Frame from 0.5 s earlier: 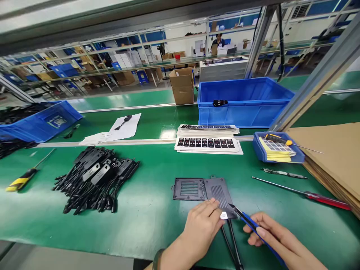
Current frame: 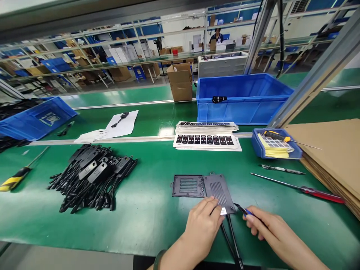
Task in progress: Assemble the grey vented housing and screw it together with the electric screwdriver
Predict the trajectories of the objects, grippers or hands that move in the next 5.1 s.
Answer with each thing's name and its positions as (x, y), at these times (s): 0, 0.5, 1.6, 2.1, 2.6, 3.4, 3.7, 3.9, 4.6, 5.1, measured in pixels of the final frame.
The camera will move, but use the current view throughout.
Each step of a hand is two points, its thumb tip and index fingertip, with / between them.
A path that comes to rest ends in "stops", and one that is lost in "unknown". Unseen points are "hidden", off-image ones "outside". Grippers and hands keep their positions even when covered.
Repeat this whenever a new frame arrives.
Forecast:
blue craft knife: (250, 215) (235, 211) stops
right hand: (246, 214)/(245, 225) (238, 211)/(235, 215) (239, 213)/(234, 215) (240, 212)/(236, 218) (240, 213)/(236, 217) (240, 212)/(235, 215) (240, 213)/(235, 214) (240, 212)/(235, 215) (240, 211)/(235, 212) (240, 211)/(237, 218)

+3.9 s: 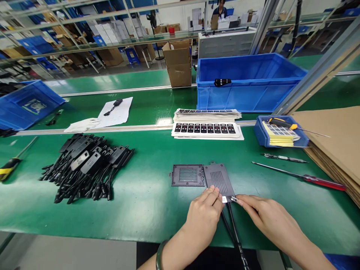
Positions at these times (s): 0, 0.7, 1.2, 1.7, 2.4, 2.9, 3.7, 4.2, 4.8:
blue craft knife: (235, 200) (235, 199) (235, 199) (236, 200) (236, 202) (236, 202) (236, 204) (239, 203) (252, 211)
right hand: (239, 200)/(234, 202) (240, 199)/(234, 199) (240, 199)/(236, 205) (239, 199)/(236, 206) (239, 202)/(241, 210) (239, 203)/(241, 210) (238, 205)/(239, 211) (241, 203)/(238, 207) (242, 204)/(244, 210)

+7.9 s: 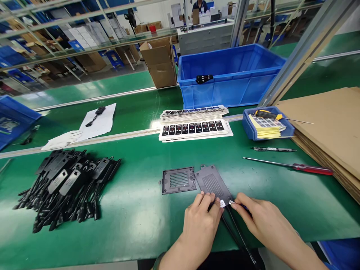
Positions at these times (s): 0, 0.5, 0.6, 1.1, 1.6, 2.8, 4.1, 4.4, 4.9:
blue craft knife: (244, 208) (244, 207) (245, 207) (246, 208) (245, 208) (235, 204) (274, 178) stops
left hand: (219, 204)/(220, 200) (218, 205)/(220, 201) (218, 205)/(221, 201) (218, 206)/(220, 201) (218, 206)/(221, 201) (220, 206)/(225, 201) (210, 206)/(212, 196) (217, 212)/(217, 188) (217, 212)/(215, 187)
right hand: (235, 202)/(240, 211) (235, 202)/(242, 212) (235, 202)/(242, 212) (234, 202)/(241, 210) (234, 202)/(239, 209) (236, 205)/(240, 212) (226, 199)/(224, 203) (226, 195)/(224, 201) (226, 195)/(227, 197)

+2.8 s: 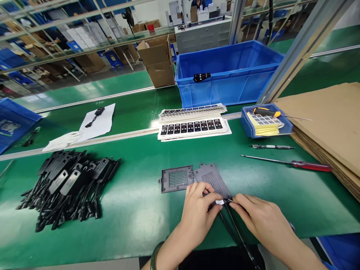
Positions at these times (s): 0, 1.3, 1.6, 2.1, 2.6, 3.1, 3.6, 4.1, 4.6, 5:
blue craft knife: (234, 202) (273, 176) stops
grey vented cover plate: (177, 178) (177, 178) (177, 178) (177, 178) (177, 178) (177, 178) (177, 178) (176, 183) (162, 221) (163, 212)
small white label: (220, 202) (219, 201) (219, 200) (220, 199) (221, 199) (218, 200) hidden hidden hidden (176, 224)
left hand: (219, 204)/(224, 199) (209, 204)/(210, 194) (216, 210)/(216, 186) (217, 210)/(214, 185) (216, 210)/(214, 185) (216, 211)/(214, 185) (215, 209)/(215, 185) (171, 194)/(171, 173) (172, 202)/(168, 191) (158, 235)/(160, 216)
right hand: (234, 203)/(238, 210) (224, 196)/(223, 201) (225, 193)/(223, 199) (225, 193)/(226, 195) (230, 190)/(229, 194) (223, 199)/(219, 199) (249, 199)/(245, 201) (254, 203)/(248, 195) (191, 224)/(193, 228) (175, 222)/(181, 226)

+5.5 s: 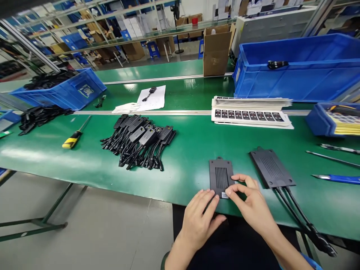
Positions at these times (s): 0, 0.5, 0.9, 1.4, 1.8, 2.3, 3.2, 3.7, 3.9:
grey vented housing with cables: (272, 168) (272, 168) (272, 168) (272, 168) (272, 168) (272, 168) (272, 168) (265, 167) (250, 167)
grey vented cover plate: (221, 177) (221, 177) (221, 177) (221, 177) (221, 176) (220, 175) (223, 175) (204, 153) (204, 153)
small white label: (224, 195) (224, 195) (224, 195) (224, 194) (225, 194) (224, 193) (224, 192) (193, 166) (193, 166)
left hand: (224, 216)/(220, 198) (230, 221)/(221, 198) (231, 223)/(223, 198) (232, 223)/(225, 200) (230, 216)/(225, 199) (234, 216)/(223, 193) (234, 215)/(222, 194) (216, 181)/(214, 166) (237, 177)/(232, 160)
right hand: (228, 189)/(227, 196) (227, 188)/(227, 195) (227, 189)/(227, 196) (227, 189)/(227, 196) (233, 189)/(229, 186) (239, 203)/(224, 190) (247, 204)/(224, 195) (260, 177)/(271, 161) (253, 179)/(260, 161)

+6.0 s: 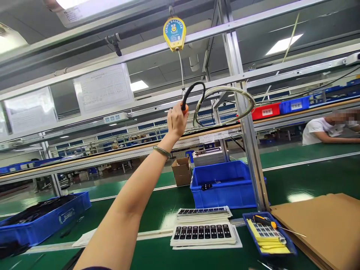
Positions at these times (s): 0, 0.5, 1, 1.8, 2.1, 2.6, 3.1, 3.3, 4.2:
orange electric screwdriver: (183, 111) (189, 152) (219, 196) (219, 194) (218, 199) (220, 202) (217, 204) (218, 204) (225, 214)
left hand: (187, 113)/(183, 104) (204, 112)/(202, 110) outside outside outside outside outside outside outside

